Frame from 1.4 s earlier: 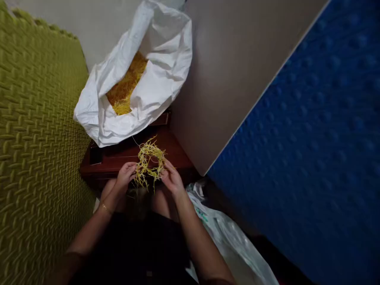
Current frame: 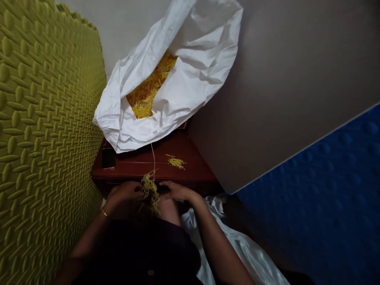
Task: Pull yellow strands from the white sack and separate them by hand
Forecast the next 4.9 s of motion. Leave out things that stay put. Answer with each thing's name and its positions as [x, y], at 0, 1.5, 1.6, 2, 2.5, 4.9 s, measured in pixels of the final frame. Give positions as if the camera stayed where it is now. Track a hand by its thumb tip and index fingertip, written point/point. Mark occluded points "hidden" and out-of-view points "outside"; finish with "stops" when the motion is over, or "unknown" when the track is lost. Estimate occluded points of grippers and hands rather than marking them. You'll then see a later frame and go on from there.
white woven sack: [166, 79] [162, 80] [163, 80] [165, 81] hidden [159, 82]
loose tangle of yellow strands: [150, 192] [140, 191] stops
left hand: [144, 193]/[144, 190] [131, 112]/[127, 109] unknown
right hand: [164, 199]/[158, 187] [159, 75]/[164, 69] [158, 75]/[164, 70] [151, 95]/[150, 96] [156, 107]/[154, 99] [194, 175]/[192, 178]

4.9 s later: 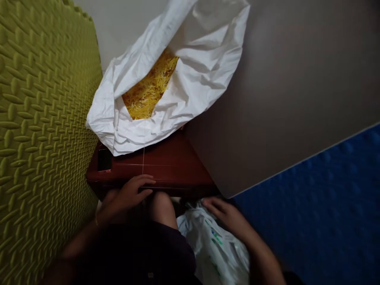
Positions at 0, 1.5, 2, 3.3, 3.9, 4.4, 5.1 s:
white woven sack: [163, 79] [161, 88] [160, 87] [145, 72] [154, 91] [160, 86] [160, 86]
left hand: [152, 191]/[157, 184] [128, 108]/[125, 105] [134, 142]/[124, 121] [132, 124]/[124, 116] [130, 124]/[120, 104] [139, 107]/[140, 105] [138, 152]/[139, 149]
right hand: [197, 190]/[195, 192] [150, 94]/[157, 79] unknown

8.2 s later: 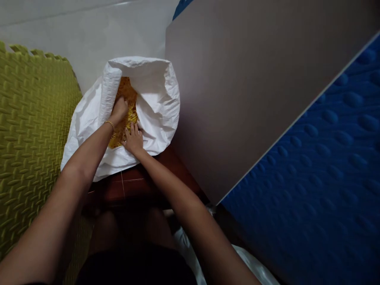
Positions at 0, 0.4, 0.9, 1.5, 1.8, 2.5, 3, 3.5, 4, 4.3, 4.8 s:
clump of yellow and white strands: hidden [121, 120] [121, 183] [130, 186] [129, 187] [130, 188] [127, 188] [129, 190] [128, 192] stops
left hand: [129, 100]/[129, 99] [116, 126]/[116, 128] [115, 186]/[119, 194] [125, 190]/[128, 192] [127, 188]/[127, 188] [125, 188]/[126, 188] [120, 184]/[121, 179] [129, 182]/[130, 179] [128, 183]/[127, 180] [126, 182]/[128, 180] [129, 183]/[129, 182]
right hand: [123, 142]/[126, 129] [124, 141]/[124, 128] [138, 182]/[136, 177] [138, 187]/[140, 185] [137, 187]/[138, 185] [134, 180]/[134, 176] [131, 180]/[131, 174] [130, 179]/[129, 177] [128, 182]/[127, 181] stops

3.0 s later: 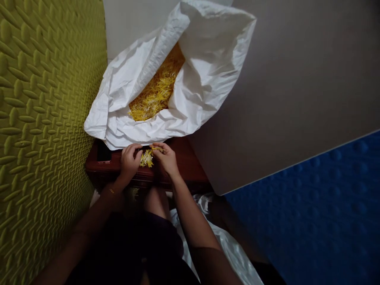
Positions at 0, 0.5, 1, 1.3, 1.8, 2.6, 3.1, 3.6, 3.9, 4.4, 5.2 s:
clump of yellow and white strands: [147, 158] [148, 160] [147, 161] [146, 160] [147, 163] [147, 162] [146, 162] [151, 164] [152, 165] [143, 162] [145, 164]
left hand: [140, 152]/[142, 148] [149, 152]/[150, 150] [147, 153]/[146, 151] [146, 151]/[148, 150] [149, 154]/[148, 153] [146, 153]/[145, 151] [145, 153]/[146, 153] [151, 155]/[151, 155] [154, 154]/[153, 155] [142, 150]/[140, 152] [146, 151]/[143, 152]
right hand: [153, 151]/[153, 145] [151, 149]/[150, 148] [150, 151]/[149, 151] [151, 150]/[149, 148] [152, 150]/[150, 150] [178, 154]/[176, 152] [150, 155]/[148, 150] [154, 151]/[154, 151] [157, 151]/[157, 151] [178, 148]/[176, 148] [146, 154]/[146, 154]

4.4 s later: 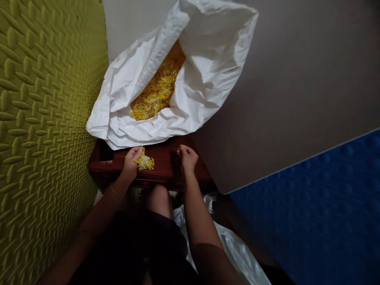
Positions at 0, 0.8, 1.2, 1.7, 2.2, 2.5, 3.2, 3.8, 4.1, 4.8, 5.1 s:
clump of yellow and white strands: [145, 162] [146, 163] [151, 160] [150, 164] [150, 163] [144, 159] [145, 157] [147, 152] stops
left hand: [143, 149]/[142, 151] [147, 150]/[145, 151] [151, 155]/[149, 154] [147, 156]/[148, 158] [150, 153]/[147, 155] [141, 149]/[138, 151] [142, 148]/[141, 150] [142, 148]/[139, 151] [141, 147]/[138, 151] [141, 149]/[139, 151] [147, 156]/[149, 153]
right hand: [180, 147]/[178, 147] [148, 153]/[147, 154] [153, 151]/[152, 151] [150, 154]/[147, 154] [157, 149]/[155, 149] [179, 150]/[177, 149] [146, 159]/[146, 151] [153, 158]/[150, 153] [151, 155]/[149, 152] [147, 157]/[149, 156] [150, 154]/[150, 153]

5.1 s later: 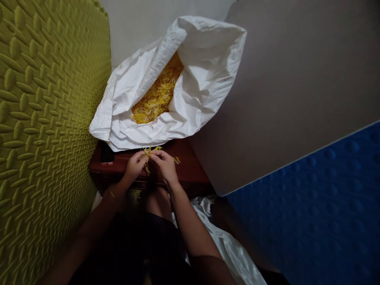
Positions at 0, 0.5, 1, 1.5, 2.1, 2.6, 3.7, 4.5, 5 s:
clump of yellow and white strands: [148, 156] [149, 161] [148, 163] [152, 164] [153, 162] [151, 164] [148, 163] [145, 159] [148, 158]
right hand: [151, 155]/[151, 154] [155, 152]/[156, 154] [150, 156]/[148, 155] [155, 154]/[154, 154] [156, 156]/[153, 157] [153, 157]/[152, 156] [183, 159]/[181, 158] [146, 157]/[146, 155] [152, 155]/[152, 155]

